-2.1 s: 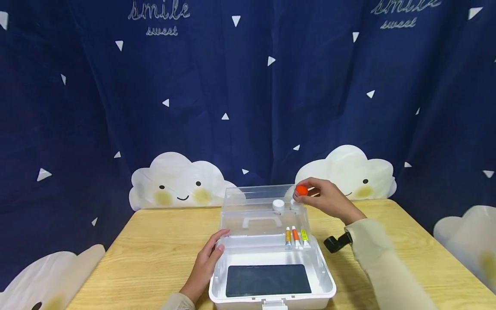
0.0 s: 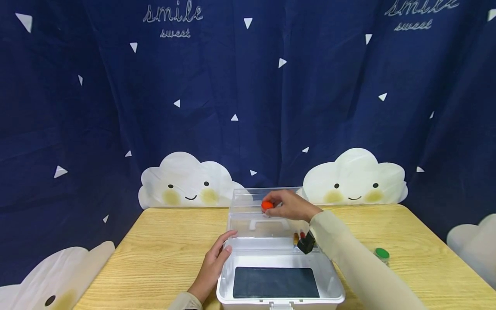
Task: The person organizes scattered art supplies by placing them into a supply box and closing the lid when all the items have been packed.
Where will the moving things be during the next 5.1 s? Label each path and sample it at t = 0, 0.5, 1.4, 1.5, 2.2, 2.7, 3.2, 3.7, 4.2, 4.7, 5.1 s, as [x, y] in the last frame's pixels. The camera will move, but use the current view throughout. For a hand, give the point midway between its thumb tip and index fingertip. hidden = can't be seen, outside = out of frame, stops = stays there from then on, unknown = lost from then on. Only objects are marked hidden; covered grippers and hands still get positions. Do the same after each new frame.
right hand: [266, 210] [265, 210] [267, 202] [269, 200] [295, 198] [325, 207] [346, 210] [356, 216] [365, 226] [372, 238] [379, 247]

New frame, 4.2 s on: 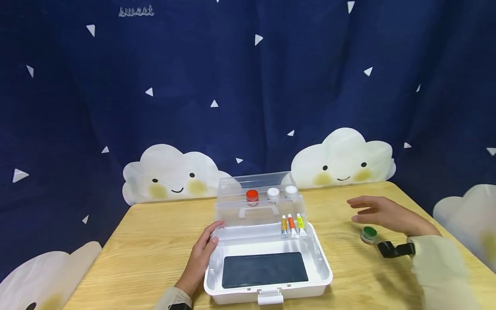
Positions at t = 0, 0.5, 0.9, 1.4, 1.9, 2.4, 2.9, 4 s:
green-lidded paint jar: [369, 234] [369, 234] [369, 234] [369, 235] [369, 235] [363, 228] [350, 220] [318, 217]
right hand: [352, 208] [360, 219] [367, 228] [368, 234] [372, 236] [364, 228] [350, 220] [320, 219]

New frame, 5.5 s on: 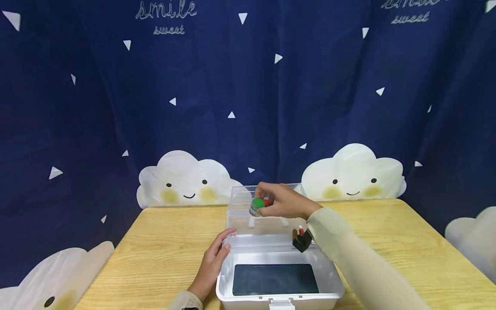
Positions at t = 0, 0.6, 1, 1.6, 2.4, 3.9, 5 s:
green-lidded paint jar: [257, 206] [245, 201] [244, 205] stops
right hand: [260, 207] [247, 203] [246, 206] [244, 207] [244, 208] [284, 196] [314, 202]

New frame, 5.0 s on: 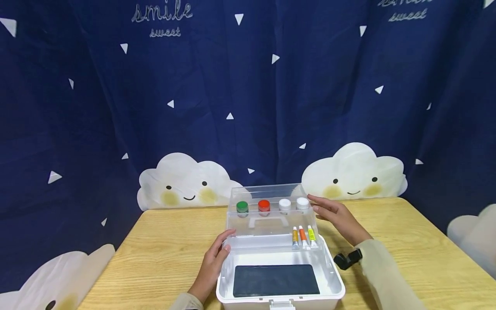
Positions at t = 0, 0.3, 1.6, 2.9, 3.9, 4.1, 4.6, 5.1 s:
left hand: [234, 237] [234, 237] [220, 221] [236, 223] [234, 224] [234, 223] [233, 221] [231, 219]
right hand: [313, 202] [314, 205] [315, 209] [312, 219] [311, 220] [311, 219] [312, 218] [313, 216]

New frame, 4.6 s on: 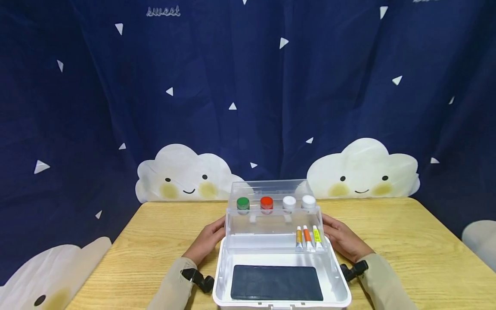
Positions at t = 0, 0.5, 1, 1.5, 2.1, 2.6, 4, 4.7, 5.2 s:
left hand: [233, 218] [231, 216] [231, 214] [230, 215] [230, 216] [231, 214] [221, 192] [223, 196] [226, 199]
right hand: [317, 218] [319, 215] [319, 212] [318, 225] [317, 222] [320, 212] [334, 186] [335, 190] [330, 196]

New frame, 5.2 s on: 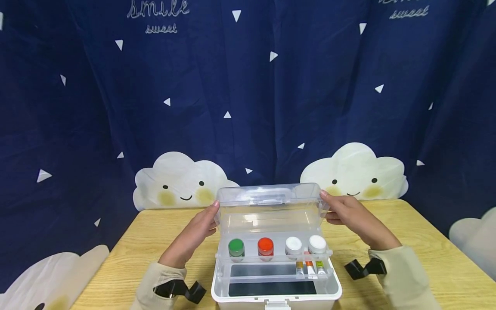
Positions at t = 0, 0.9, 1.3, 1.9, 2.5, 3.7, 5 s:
white supply box with clear lid: [274, 256] [275, 256] [275, 251] [274, 242] [272, 237] stops
left hand: [223, 202] [223, 202] [223, 201] [224, 200] [224, 204] [230, 214] [234, 221]
right hand: [321, 197] [319, 199] [319, 199] [317, 198] [316, 201] [319, 208] [317, 215]

